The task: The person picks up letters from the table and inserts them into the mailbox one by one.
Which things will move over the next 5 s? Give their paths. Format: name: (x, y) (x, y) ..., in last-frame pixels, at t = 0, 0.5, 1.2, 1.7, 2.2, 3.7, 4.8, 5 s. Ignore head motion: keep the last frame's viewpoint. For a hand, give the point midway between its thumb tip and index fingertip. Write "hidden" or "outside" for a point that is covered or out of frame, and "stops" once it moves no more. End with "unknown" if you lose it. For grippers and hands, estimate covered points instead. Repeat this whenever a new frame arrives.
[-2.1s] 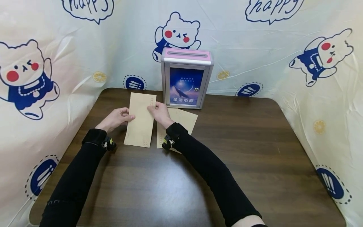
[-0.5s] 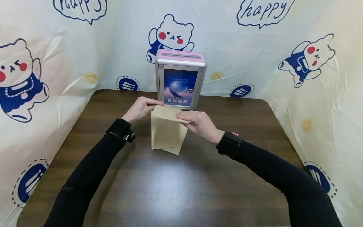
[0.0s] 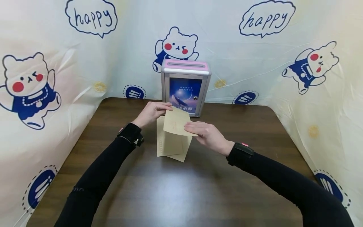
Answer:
brown paper envelope: (178, 121) (183, 118) (194, 53) (190, 44) (189, 45) hidden hidden hidden
left hand: (167, 110) (172, 105) (176, 57) (176, 52) (175, 56) (167, 52) (156, 111) (156, 117)
right hand: (187, 133) (195, 129) (209, 53) (203, 30) (201, 34) (200, 61) (176, 123) (171, 133)

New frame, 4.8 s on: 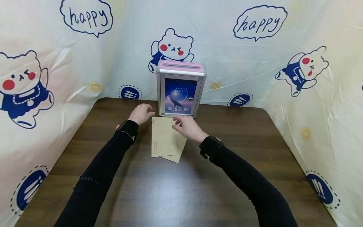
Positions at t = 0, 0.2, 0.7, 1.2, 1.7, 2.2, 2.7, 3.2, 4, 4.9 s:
brown paper envelope: (164, 136) (164, 136) (164, 136) (165, 138) (164, 138) (163, 134) (165, 128) (174, 119) (179, 116) (184, 77)
left hand: (151, 112) (152, 118) (153, 120) (152, 124) (154, 123) (154, 117) (156, 111) (157, 111) (165, 121) (170, 80)
right hand: (171, 123) (166, 133) (168, 139) (173, 133) (171, 139) (165, 138) (169, 140) (178, 124) (184, 108) (190, 75)

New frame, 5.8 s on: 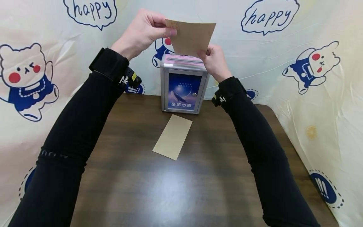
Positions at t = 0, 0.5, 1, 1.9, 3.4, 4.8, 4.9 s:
brown paper envelope: (190, 40) (188, 34) (187, 34) (189, 52) hidden hidden hidden
left hand: (175, 29) (172, 16) (170, 9) (176, 36) (160, 95) (162, 142) (162, 142)
right hand: (194, 50) (192, 49) (191, 50) (198, 36) (191, 92) (187, 125) (186, 126)

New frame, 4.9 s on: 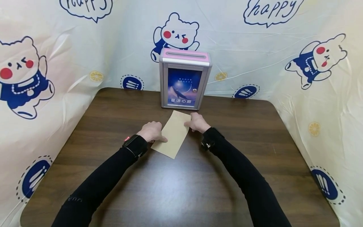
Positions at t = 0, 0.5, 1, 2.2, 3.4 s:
brown paper envelope: (172, 134) (172, 129) (175, 119) (189, 43) (184, 42)
left hand: (161, 139) (161, 135) (164, 125) (175, 53) (174, 39)
right hand: (186, 123) (183, 115) (183, 110) (204, 33) (192, 36)

